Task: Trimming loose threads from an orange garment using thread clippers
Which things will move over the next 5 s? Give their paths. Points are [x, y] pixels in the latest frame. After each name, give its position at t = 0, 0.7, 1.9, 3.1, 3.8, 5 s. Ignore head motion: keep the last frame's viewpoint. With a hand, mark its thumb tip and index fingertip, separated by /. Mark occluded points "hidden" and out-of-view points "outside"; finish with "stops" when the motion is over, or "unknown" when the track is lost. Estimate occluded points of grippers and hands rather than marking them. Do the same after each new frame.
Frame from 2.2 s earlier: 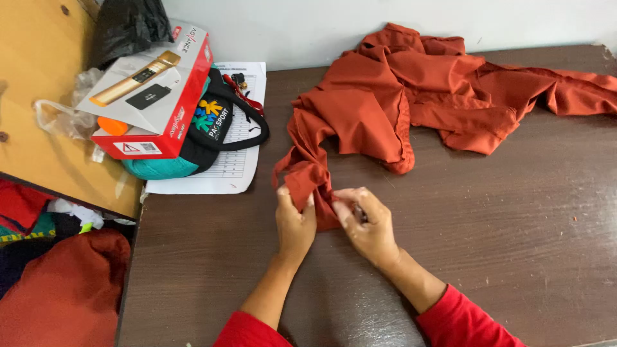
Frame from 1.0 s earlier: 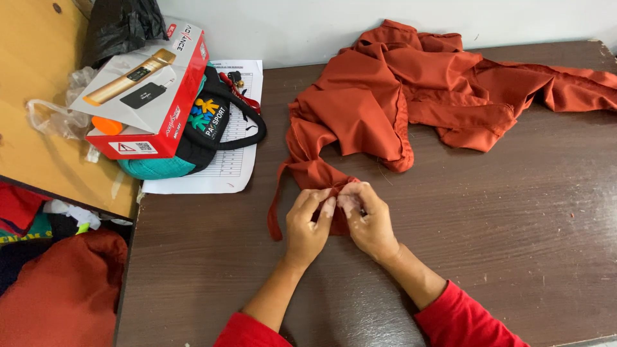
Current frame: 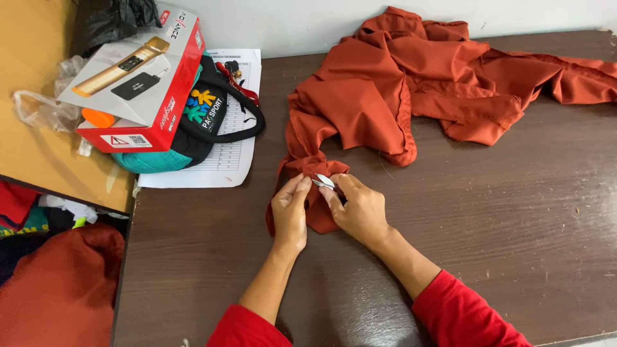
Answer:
metal thread clippers: [330, 185] [341, 186] [337, 187] [346, 211] [362, 190] [332, 194]
left hand: [313, 179]/[311, 171] [323, 185]/[324, 180] [316, 181]/[315, 175] [311, 183]/[311, 173] [319, 187]/[317, 179] [312, 178]/[310, 184]
right hand: [323, 190]/[330, 180] [321, 184]/[326, 172] [329, 190]/[334, 184] [323, 212]/[325, 221] [341, 182]/[337, 190] [325, 199]/[330, 190]

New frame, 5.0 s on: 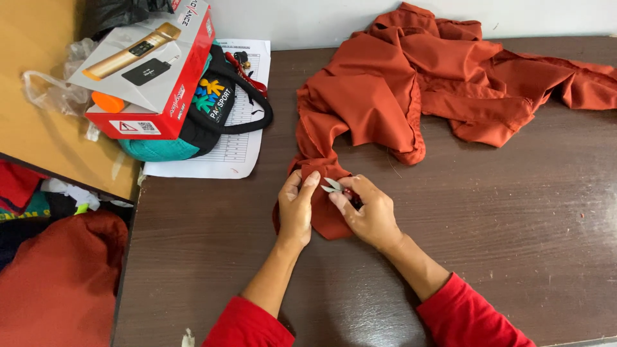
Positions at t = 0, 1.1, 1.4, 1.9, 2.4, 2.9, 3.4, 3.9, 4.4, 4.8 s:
metal thread clippers: [339, 189] [350, 172] [362, 189] [336, 190] [346, 185] [345, 184] [345, 184] [347, 183] [369, 175] [372, 175]
left hand: [319, 173]/[317, 178] [326, 177]/[327, 180] [340, 181]/[338, 181] [326, 174]/[322, 168] [330, 178]/[331, 170] [330, 180]/[332, 172] [329, 184]/[330, 179] [334, 186]/[332, 179] [337, 183]/[332, 177] [327, 178]/[328, 175]
right hand: [332, 194]/[337, 185] [346, 176]/[349, 173] [345, 179]/[345, 174] [329, 197]/[329, 190] [338, 189]/[342, 192] [340, 189]/[341, 193] [335, 192]/[345, 182] [341, 188]/[348, 182] [346, 175]/[346, 172] [345, 176]/[346, 181]

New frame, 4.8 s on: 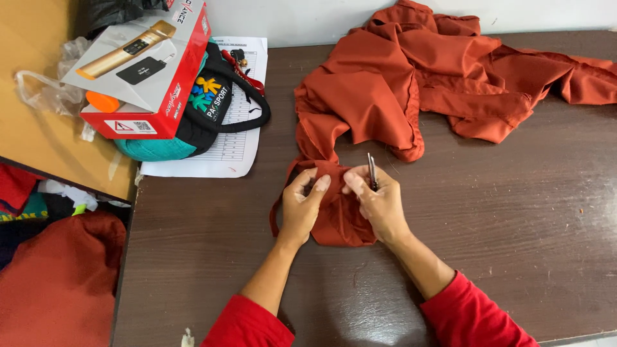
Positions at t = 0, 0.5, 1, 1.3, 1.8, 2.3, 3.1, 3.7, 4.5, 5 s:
metal thread clippers: [372, 173] [389, 166] [373, 179] [378, 182] [358, 183] [361, 198] [374, 182] [346, 182] [368, 173] [381, 237]
left hand: [326, 176]/[328, 174] [334, 182]/[334, 175] [341, 189]/[338, 187] [332, 183]/[331, 183] [343, 187]/[340, 183] [332, 183]/[333, 188] [328, 182]/[328, 185] [324, 176]/[329, 170] [341, 185]/[330, 173] [321, 178]/[317, 169]
right hand: [345, 174]/[346, 179] [362, 167]/[359, 169] [345, 180]/[346, 173] [358, 172]/[356, 171] [351, 185]/[351, 182] [343, 198]/[343, 193] [360, 179]/[349, 183] [338, 185]/[339, 187] [347, 181]/[346, 180] [364, 253]/[366, 256]

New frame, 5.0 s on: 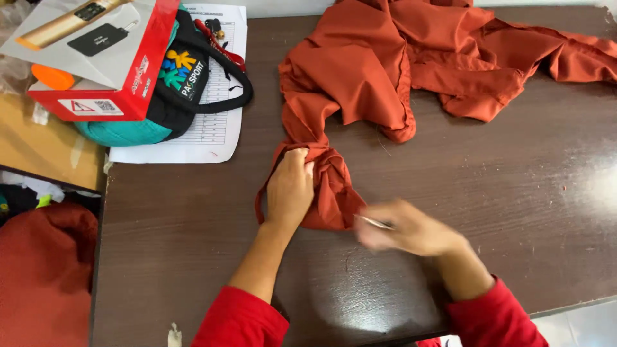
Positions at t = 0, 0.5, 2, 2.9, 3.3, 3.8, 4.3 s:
metal thread clippers: [376, 223] [392, 227] [352, 231] [344, 142] [336, 135] [330, 159] [337, 179]
left hand: [311, 162]/[306, 153] [319, 163]/[316, 164] [318, 164]/[314, 161] [291, 166]/[302, 154] [293, 151]/[297, 163] [300, 157]/[296, 151] [295, 147]/[296, 147]
right hand: [360, 240]/[361, 242] [367, 243]/[357, 235] [358, 240]/[354, 224] [320, 141]/[320, 154] [313, 144]/[316, 149] [313, 155]/[311, 150] [324, 183]/[322, 173]

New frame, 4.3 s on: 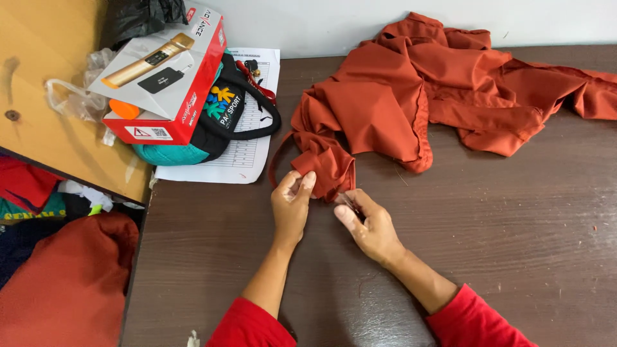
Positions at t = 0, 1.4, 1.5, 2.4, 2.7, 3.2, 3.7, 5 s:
metal thread clippers: [350, 205] [346, 194] [346, 193] [359, 207] [362, 207] [382, 190] [381, 194] [362, 193]
left hand: [312, 174]/[313, 173] [325, 181]/[324, 173] [323, 184]/[321, 175] [330, 182]/[330, 176] [332, 183]/[331, 177] [333, 182]/[331, 175] [331, 182]/[328, 171] [329, 185]/[321, 169]
right hand: [337, 208]/[336, 199] [340, 200]/[345, 189] [340, 198]/[346, 188] [340, 204]/[342, 193] [354, 198]/[349, 196] [370, 178]/[367, 175] [370, 186]/[361, 176] [356, 199]/[361, 186]

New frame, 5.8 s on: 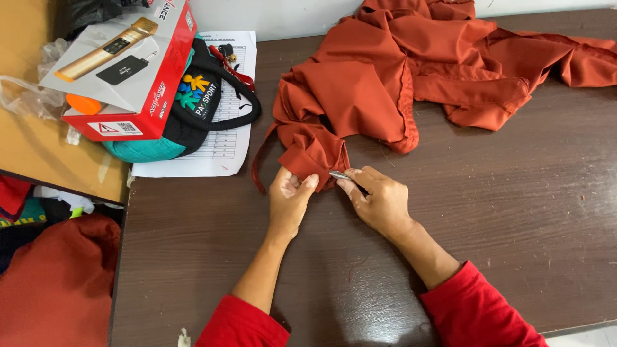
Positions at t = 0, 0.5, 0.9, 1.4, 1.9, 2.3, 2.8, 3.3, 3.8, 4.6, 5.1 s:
metal thread clippers: [346, 178] [348, 179] [345, 178] [345, 177] [354, 212] [340, 188] [338, 195] [342, 180] [345, 185] [346, 193] [347, 209]
left hand: [318, 174]/[309, 158] [320, 176]/[312, 160] [321, 177]/[313, 160] [322, 174]/[314, 160] [314, 173]/[309, 162] [323, 182]/[322, 176] [318, 180]/[317, 176] [323, 178]/[322, 173] [320, 180]/[320, 173] [323, 180]/[319, 168] [318, 178]/[313, 170]
right hand: [341, 182]/[346, 172] [344, 184]/[348, 173] [339, 183]/[344, 172] [343, 182]/[346, 173] [335, 223]/[331, 225] [340, 189]/[333, 179] [331, 209]/[337, 191] [332, 186]/[341, 176] [338, 195]/[343, 178] [340, 197]/[342, 186] [329, 212]/[321, 199]

